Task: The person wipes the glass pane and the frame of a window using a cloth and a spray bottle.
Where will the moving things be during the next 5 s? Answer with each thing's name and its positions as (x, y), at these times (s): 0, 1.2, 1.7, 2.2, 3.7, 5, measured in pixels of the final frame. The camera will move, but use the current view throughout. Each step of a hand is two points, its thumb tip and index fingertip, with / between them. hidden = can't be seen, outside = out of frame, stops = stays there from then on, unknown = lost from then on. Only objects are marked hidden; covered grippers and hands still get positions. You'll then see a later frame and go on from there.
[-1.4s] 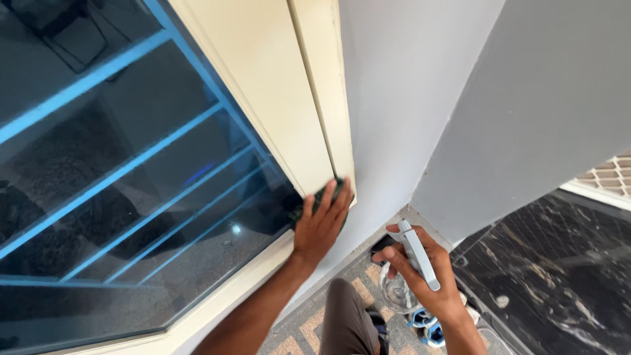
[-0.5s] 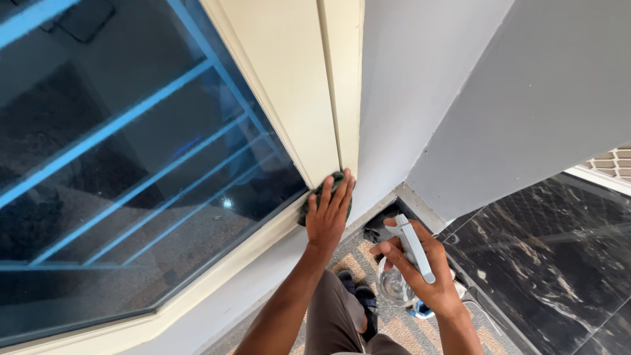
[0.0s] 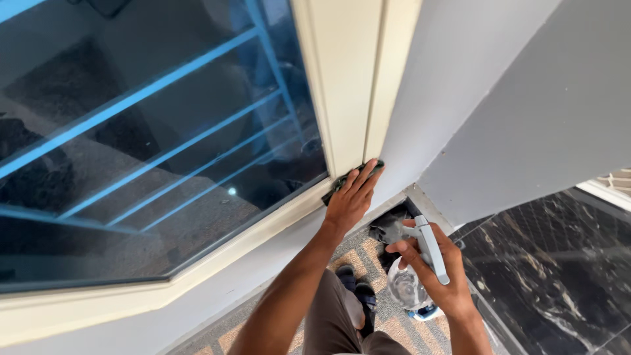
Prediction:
green plaid cloth: (350, 181) (315, 245) (232, 300) (312, 256) (306, 242) (321, 230)
clear spray bottle with grey trigger head: (417, 269) (414, 277) (402, 272) (398, 278) (401, 271) (399, 270)
left hand: (368, 188)/(365, 182) (323, 238)/(303, 228) (236, 299)/(210, 291) (317, 244)/(297, 235) (314, 234)/(293, 222) (329, 229)/(305, 208)
right hand: (403, 244)/(405, 225) (401, 251)/(401, 234) (385, 250)/(385, 232) (379, 255)/(379, 238) (380, 248)/(383, 231) (380, 246)/(382, 228)

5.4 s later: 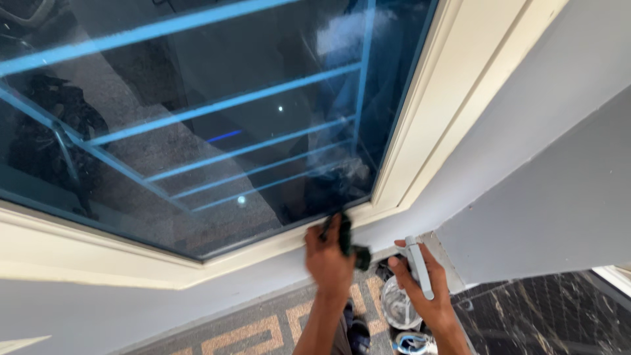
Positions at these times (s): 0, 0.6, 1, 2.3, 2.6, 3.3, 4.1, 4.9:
green plaid cloth: (344, 240) (352, 235) (305, 248) (356, 198) (394, 126) (397, 146) (265, 21) (242, 135)
clear spray bottle with grey trigger head: (408, 287) (408, 293) (409, 288) (405, 271) (449, 281) (453, 287) (430, 282) (422, 281)
left hand: (349, 245)/(335, 218) (353, 245)/(341, 216) (307, 252)/(296, 225) (361, 213)/(358, 175) (417, 127)/(436, 94) (415, 161)/(430, 131) outside (272, 130)/(243, 109)
right hand: (393, 259)/(396, 246) (393, 264)/(397, 248) (394, 262)/(398, 246) (396, 247)/(394, 229) (442, 247)/(442, 225) (449, 252)/(449, 232) (424, 250)/(422, 230) (407, 252)/(406, 231)

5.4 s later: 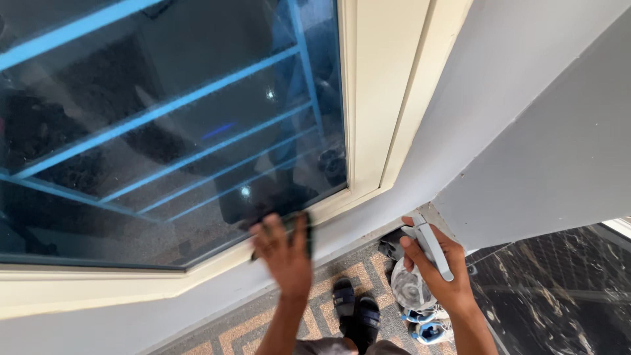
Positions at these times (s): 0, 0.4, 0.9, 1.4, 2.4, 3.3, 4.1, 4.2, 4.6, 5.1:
green plaid cloth: (286, 235) (224, 287) (376, 216) (338, 230) (350, 249) (396, 226) (393, 263) (383, 257) (373, 296) (386, 207)
clear spray bottle with grey trigger head: (419, 269) (418, 268) (439, 262) (446, 268) (372, 300) (386, 278) (325, 293) (307, 307) (271, 329) (271, 343)
left hand: (286, 237)/(299, 214) (231, 282)/(202, 281) (363, 203)/(371, 205) (321, 229)/(327, 224) (345, 240)/(338, 233) (375, 279)/(376, 262) (347, 291)/(339, 277) (328, 298)/(320, 284) (275, 320)/(278, 291) (271, 324)/(273, 286)
right hand: (405, 242)/(405, 220) (405, 241)/(404, 221) (437, 234)/(439, 217) (444, 239)/(447, 224) (362, 271)/(354, 260) (362, 270)/(382, 236) (403, 252)/(428, 238) (399, 249)/(405, 232) (385, 271)/(385, 262) (370, 211)/(415, 188)

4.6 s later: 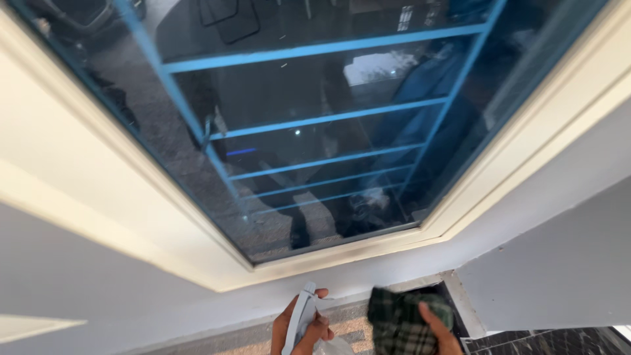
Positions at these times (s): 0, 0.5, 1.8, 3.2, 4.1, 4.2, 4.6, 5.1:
green plaid cloth: (406, 320) (446, 233) (384, 242) (428, 220) (395, 233) (394, 239) (398, 230) (376, 251)
clear spray bottle with grey trigger head: (313, 330) (325, 340) (337, 282) (343, 294) (346, 304) (346, 304) (346, 309) (327, 300)
left hand: (318, 322)/(321, 295) (326, 321)/(330, 287) (350, 265)/(347, 245) (352, 278)/(348, 254) (357, 284)/(355, 261) (356, 286)/(353, 263) (355, 289)/(352, 267) (337, 288)/(334, 271)
right hand: (423, 298)/(420, 290) (429, 235)/(479, 221) (379, 259)/(367, 234) (409, 225)/(425, 208) (374, 247)/(392, 224) (377, 256)/(378, 231) (382, 246)/(394, 216) (354, 272)/(344, 250)

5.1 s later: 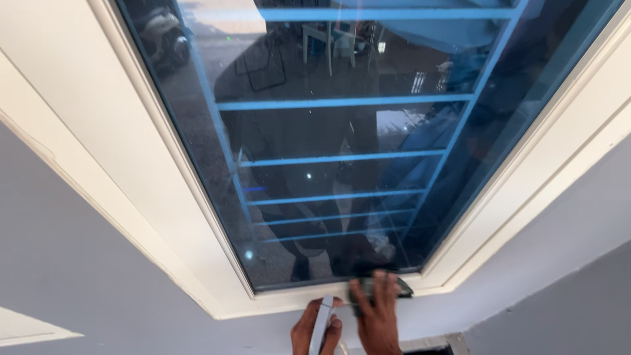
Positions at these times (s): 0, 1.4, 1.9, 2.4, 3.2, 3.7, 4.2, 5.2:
green plaid cloth: (380, 290) (403, 257) (404, 246) (406, 246) (450, 215) (449, 232) (449, 220) (464, 193)
clear spray bottle with grey trigger head: (323, 332) (345, 329) (344, 322) (340, 321) (333, 323) (334, 331) stops
left hand: (334, 320)/(334, 303) (355, 303)/(356, 292) (354, 299)/(355, 287) (351, 298)/(351, 286) (341, 300)/(342, 287) (343, 307)/(343, 294) (345, 306)/(346, 294) (347, 303)/(349, 292)
right hand: (355, 309)/(347, 284) (384, 275)/(388, 246) (392, 251)/(389, 241) (392, 256)/(377, 245) (435, 230)/(434, 199) (437, 245)/(437, 220) (431, 234)/(433, 205) (445, 210)/(443, 177)

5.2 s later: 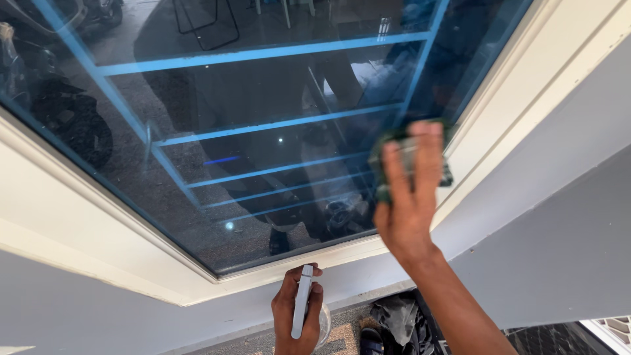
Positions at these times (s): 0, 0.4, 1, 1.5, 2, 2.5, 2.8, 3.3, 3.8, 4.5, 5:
green plaid cloth: (411, 161) (410, 155) (378, 205) (396, 223) (441, 218) (376, 183) (399, 199) (426, 135) (401, 140) (404, 137) (444, 124)
clear spray bottle with grey trigger head: (307, 312) (307, 312) (322, 314) (327, 345) outside outside outside outside (306, 349) (311, 342) (313, 340)
left hand: (315, 286)/(315, 275) (315, 286)/(315, 275) (328, 289)/(329, 278) (341, 323)/(336, 319) (295, 338)/(291, 335) (288, 339)/(285, 330) (290, 339)/(289, 332) (316, 335)/(311, 329) (314, 323)/(312, 319) (315, 320)/(316, 316) (319, 318)/(317, 315)
right hand: (396, 180)/(387, 148) (396, 177)/(378, 147) (371, 219)/(347, 207) (391, 234)/(377, 220) (435, 223)/(438, 204) (359, 195)/(336, 182) (379, 198)/(426, 169) (402, 156)/(406, 123) (363, 181)/(363, 143) (386, 166)/(374, 145) (393, 171)/(394, 156)

